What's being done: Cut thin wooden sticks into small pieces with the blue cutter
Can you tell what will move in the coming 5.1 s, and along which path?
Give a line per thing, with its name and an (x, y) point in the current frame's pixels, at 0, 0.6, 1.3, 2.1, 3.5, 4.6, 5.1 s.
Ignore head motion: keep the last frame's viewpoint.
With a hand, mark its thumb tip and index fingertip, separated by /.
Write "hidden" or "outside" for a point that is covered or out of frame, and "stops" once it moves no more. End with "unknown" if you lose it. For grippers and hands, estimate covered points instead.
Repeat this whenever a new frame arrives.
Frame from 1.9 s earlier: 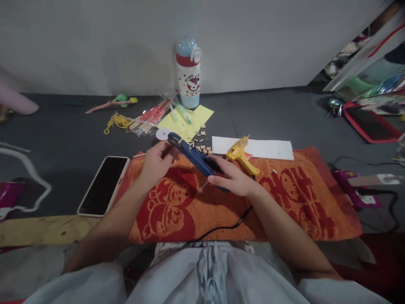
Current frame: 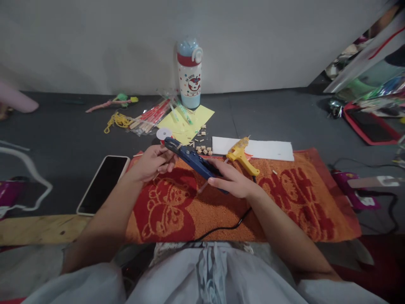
thin wooden stick: (166, 163) (166, 163) (165, 164) (158, 152) (158, 152) (170, 146) (171, 147)
left hand: (178, 152)/(175, 160) (179, 153)/(175, 159) (178, 151)/(174, 159) (203, 164)/(201, 156) (202, 162)/(197, 159) (171, 155)/(176, 156) (175, 153)/(181, 153)
right hand: (207, 180)/(199, 160) (207, 177)/(199, 162) (208, 176)/(200, 163) (202, 172)/(194, 158) (198, 171)/(192, 161) (198, 180)/(200, 157) (196, 179)/(198, 157)

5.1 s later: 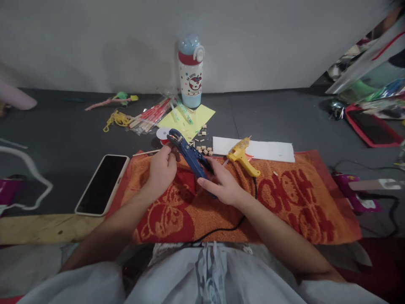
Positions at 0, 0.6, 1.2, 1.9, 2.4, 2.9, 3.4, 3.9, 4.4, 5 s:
right hand: (196, 180)/(199, 157) (202, 175)/(201, 158) (201, 179)/(201, 158) (202, 177)/(199, 158) (203, 176)/(198, 159) (204, 173)/(198, 160) (203, 174)/(198, 158) (204, 171)/(198, 161) (205, 174)/(197, 162) (205, 177)/(196, 164)

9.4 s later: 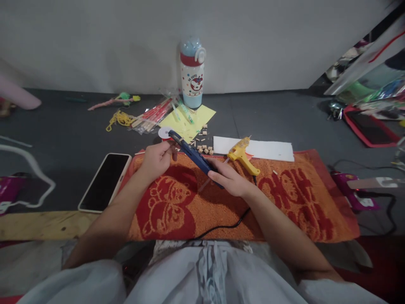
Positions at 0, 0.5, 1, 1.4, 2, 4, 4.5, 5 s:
blue cutter: (196, 156) (195, 156) (195, 157) (194, 155) (196, 154) hidden (205, 158) (197, 163)
thin wooden stick: (173, 144) (172, 145) (172, 147) (173, 146) (174, 144) (169, 140) (153, 133) (155, 137)
left hand: (171, 148)/(176, 156) (173, 148)/(180, 155) (172, 151)/(179, 158) (174, 149)/(177, 159) (172, 149)/(174, 153) (167, 146)/(169, 144) (156, 134)/(159, 138) (164, 137)/(164, 139)

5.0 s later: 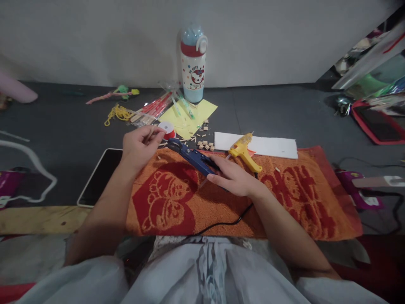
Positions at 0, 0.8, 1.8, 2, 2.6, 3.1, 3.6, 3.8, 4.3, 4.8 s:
blue cutter: (197, 160) (205, 149) (199, 151) (195, 150) (193, 151) (194, 152) (194, 152) (194, 151) (205, 142) (196, 152)
thin wooden stick: (154, 132) hidden (150, 144) (153, 146) (162, 157) (164, 158) (164, 160) (164, 160) (162, 152) (152, 139)
left hand: (163, 132)/(163, 134) (169, 160)/(155, 161) (166, 134)/(163, 136) (169, 137)/(165, 137) (177, 140)/(167, 145) (175, 141)/(165, 147) (177, 142)/(165, 149) (177, 144)/(166, 149) (178, 141)/(174, 142) (166, 137)/(163, 136)
right hand: (207, 175)/(204, 163) (214, 164)/(208, 154) (210, 174)/(208, 151) (207, 177)/(207, 151) (206, 177)/(206, 151) (206, 174)/(207, 151) (207, 172)/(208, 151) (208, 171)/(207, 151) (214, 162)/(212, 147) (208, 175)/(206, 152)

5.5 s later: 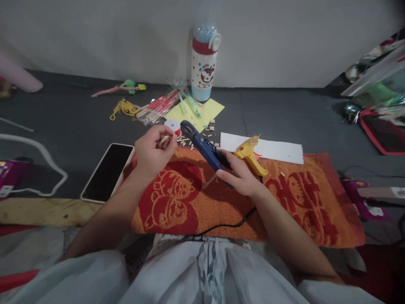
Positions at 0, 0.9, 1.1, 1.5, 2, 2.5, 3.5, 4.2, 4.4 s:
blue cutter: (204, 148) (215, 144) (214, 144) (212, 147) (203, 152) (202, 151) (207, 145) (226, 139) (224, 137)
thin wooden stick: (165, 140) (170, 137) (169, 136) (176, 134) (178, 143) (179, 141) (178, 143) (180, 142) (181, 142)
left hand: (175, 139)/(173, 136) (179, 141)/(180, 135) (180, 139)/(180, 134) (179, 134)/(185, 135) (179, 150)/(187, 148) (177, 150)/(189, 144) (187, 139)/(186, 146) (189, 140)/(192, 143) (189, 140)/(191, 146)
right hand: (216, 172)/(214, 151) (223, 164)/(218, 148) (222, 165)/(218, 148) (220, 166)/(216, 149) (215, 177)/(210, 152) (214, 173)/(208, 154) (222, 161)/(215, 154) (249, 136)/(219, 155) (245, 138)/(222, 156)

